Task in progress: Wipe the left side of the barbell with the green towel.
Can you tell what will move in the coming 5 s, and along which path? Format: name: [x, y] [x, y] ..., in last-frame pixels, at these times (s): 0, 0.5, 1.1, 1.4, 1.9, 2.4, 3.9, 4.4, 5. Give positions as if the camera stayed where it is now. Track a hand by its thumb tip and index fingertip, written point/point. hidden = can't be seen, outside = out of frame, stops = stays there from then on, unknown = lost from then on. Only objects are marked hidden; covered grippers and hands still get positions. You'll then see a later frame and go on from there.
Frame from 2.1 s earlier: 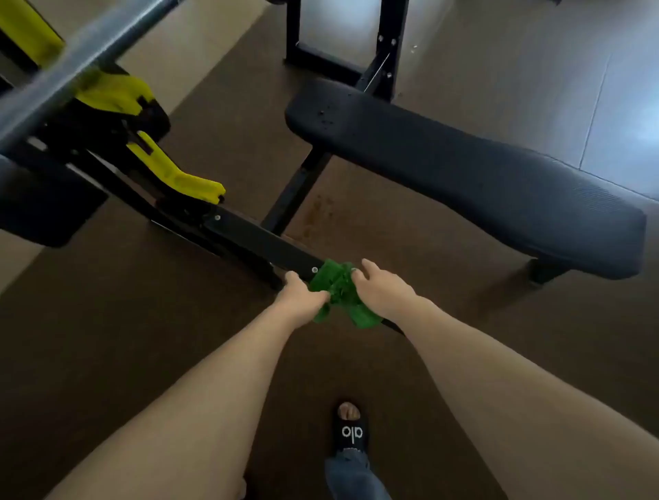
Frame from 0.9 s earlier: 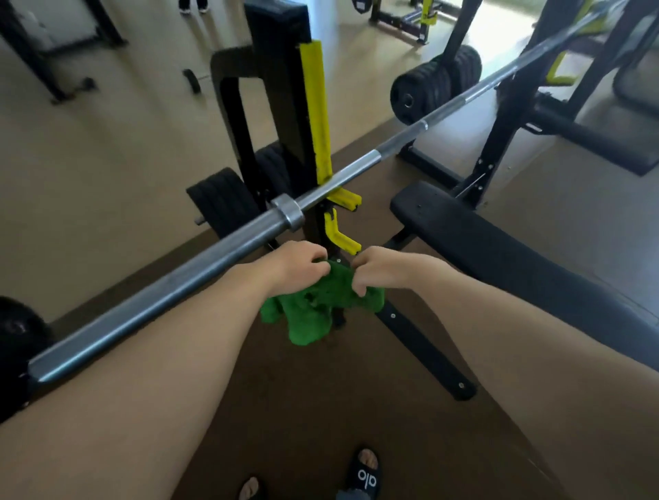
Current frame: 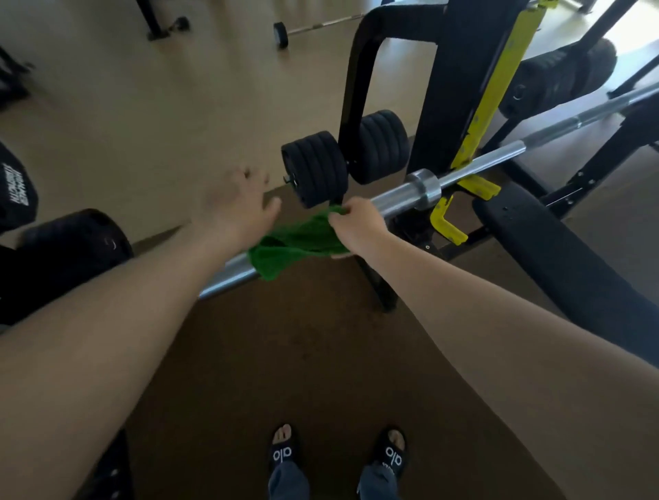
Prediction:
green towel: [301, 241] [297, 260] [361, 221] [344, 228] [264, 259] [308, 242] [238, 273] [333, 242] [254, 256]
left hand: [275, 196]/[259, 183] [286, 212]/[280, 234] [319, 192]/[315, 203] [194, 222]/[208, 234] [189, 226]/[210, 243] [188, 224]/[214, 238] [174, 230]/[205, 238] [178, 226]/[206, 238] [185, 223]/[206, 239]
right hand: [331, 213]/[334, 214] [293, 209]/[292, 206] [378, 186]/[385, 201] [342, 192]/[350, 207] [272, 237]/[286, 247] [309, 205]/[330, 230] [241, 258]/[250, 255] [309, 232]/[329, 242] [255, 249]/[265, 257]

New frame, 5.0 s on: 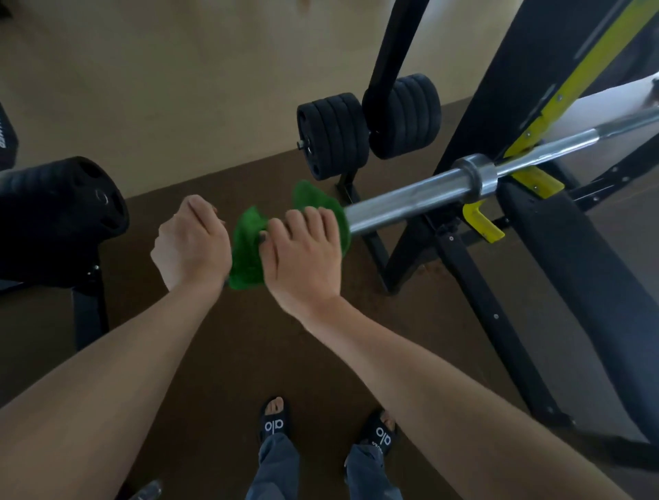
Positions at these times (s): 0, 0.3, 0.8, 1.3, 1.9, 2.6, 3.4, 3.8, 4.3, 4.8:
green towel: [270, 242] [347, 229] [283, 245] [416, 202] [497, 155] [491, 164] [478, 182] [503, 173] [525, 159] [556, 144]
left hand: [188, 196]/[212, 215] [186, 198]/[206, 223] [197, 193]/[215, 216] [315, 155]/[308, 172] [428, 136]/[415, 159] [416, 137]/[406, 171] [424, 140]/[413, 166] [484, 106]/[474, 124] [485, 108]/[483, 143] [482, 112]/[479, 144]
right hand: [272, 234]/[282, 244] [364, 199]/[373, 209] [284, 225]/[294, 234] [433, 170]/[447, 176] [545, 124]/[541, 143] [508, 154]/[499, 156] [491, 203]/[484, 147] [524, 181]/[511, 154] [573, 167]/[544, 151] [575, 138]/[541, 137]

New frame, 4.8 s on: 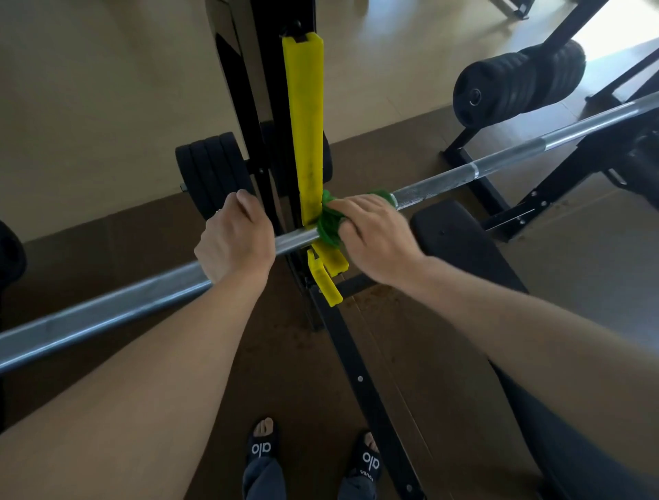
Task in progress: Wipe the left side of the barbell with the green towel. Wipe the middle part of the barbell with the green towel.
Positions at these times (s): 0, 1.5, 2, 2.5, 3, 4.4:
green towel: [336, 219] [352, 221] [394, 238] [455, 195] [423, 210] [402, 189]
left hand: [231, 192]/[250, 222] [238, 189]/[247, 223] [380, 167]/[377, 174] [361, 155]/[358, 182] stops
right hand: [342, 217]/[329, 207] [354, 200]/[359, 213] [367, 188]/[386, 205] [431, 161]/[443, 178] [412, 170]/[421, 191] [407, 180]/[405, 193]

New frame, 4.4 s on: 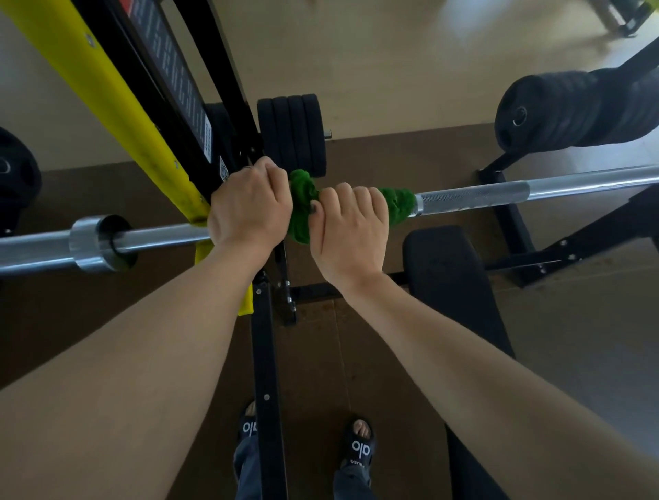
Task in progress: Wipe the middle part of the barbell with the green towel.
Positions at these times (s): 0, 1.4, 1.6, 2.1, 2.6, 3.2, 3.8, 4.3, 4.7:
green towel: [319, 206] [373, 232] [358, 232] [325, 232] [479, 198] [395, 221] [453, 221] [437, 225] [415, 204]
left hand: [269, 160]/[271, 188] [266, 161]/[269, 191] [270, 161]/[272, 190] [264, 161]/[268, 192] [269, 160]/[270, 193] [369, 131]/[361, 164] [391, 140]/[391, 179] [383, 141]/[387, 179] [389, 141]/[390, 178]
right hand: [321, 197]/[328, 211] [346, 194]/[362, 216] [353, 180]/[365, 205] [317, 184]/[339, 213] [498, 152]/[500, 185] [395, 173]/[412, 200] [449, 173]/[451, 192] [409, 182]/[429, 198] [418, 171]/[430, 200]

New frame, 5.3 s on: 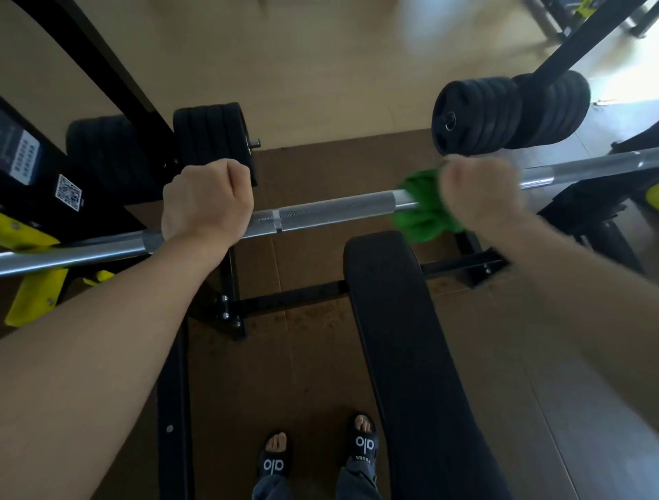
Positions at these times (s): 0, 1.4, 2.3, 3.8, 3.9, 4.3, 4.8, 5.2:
green towel: [429, 205] [303, 219] [338, 219] hidden [367, 230] [488, 187] [393, 208] [460, 199]
left hand: [231, 159]/[237, 200] [235, 160]/[239, 201] [258, 157]/[258, 201] [341, 133]/[342, 163] [340, 132]/[343, 156] [360, 136]/[358, 171] [371, 142]/[359, 176] [413, 137]/[400, 171]
right hand: [454, 164]/[461, 180] [299, 191]/[321, 209] [336, 177]/[354, 198] unknown

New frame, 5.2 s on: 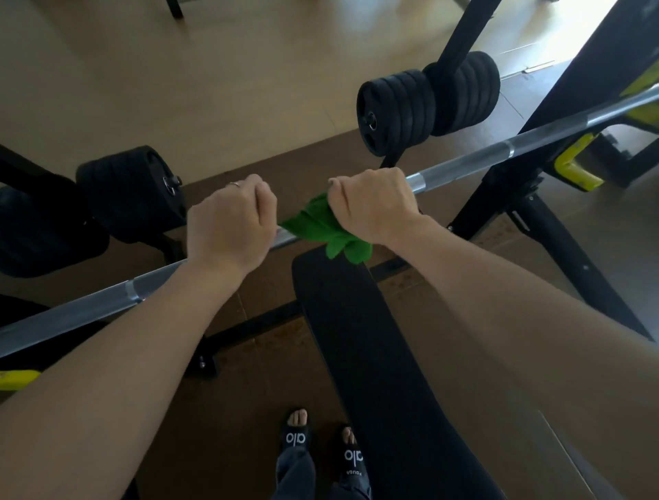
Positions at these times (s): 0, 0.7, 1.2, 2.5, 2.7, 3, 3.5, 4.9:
green towel: [329, 227] [324, 243] [400, 201] [335, 243] [326, 229] [408, 196] [449, 191] [434, 200]
left hand: [257, 178]/[257, 213] [280, 172]/[282, 207] [285, 177]/[287, 215] [291, 168]/[287, 214] [284, 168]/[283, 213] [278, 168]/[274, 217] [386, 149]/[371, 201] [389, 151]/[375, 198]
right hand: [330, 174]/[354, 205] [307, 183]/[330, 209] [395, 161]/[412, 182] [317, 177]/[341, 215] [316, 179]/[343, 213] [409, 144]/[430, 176] [423, 159]/[431, 173] [408, 157]/[424, 178]

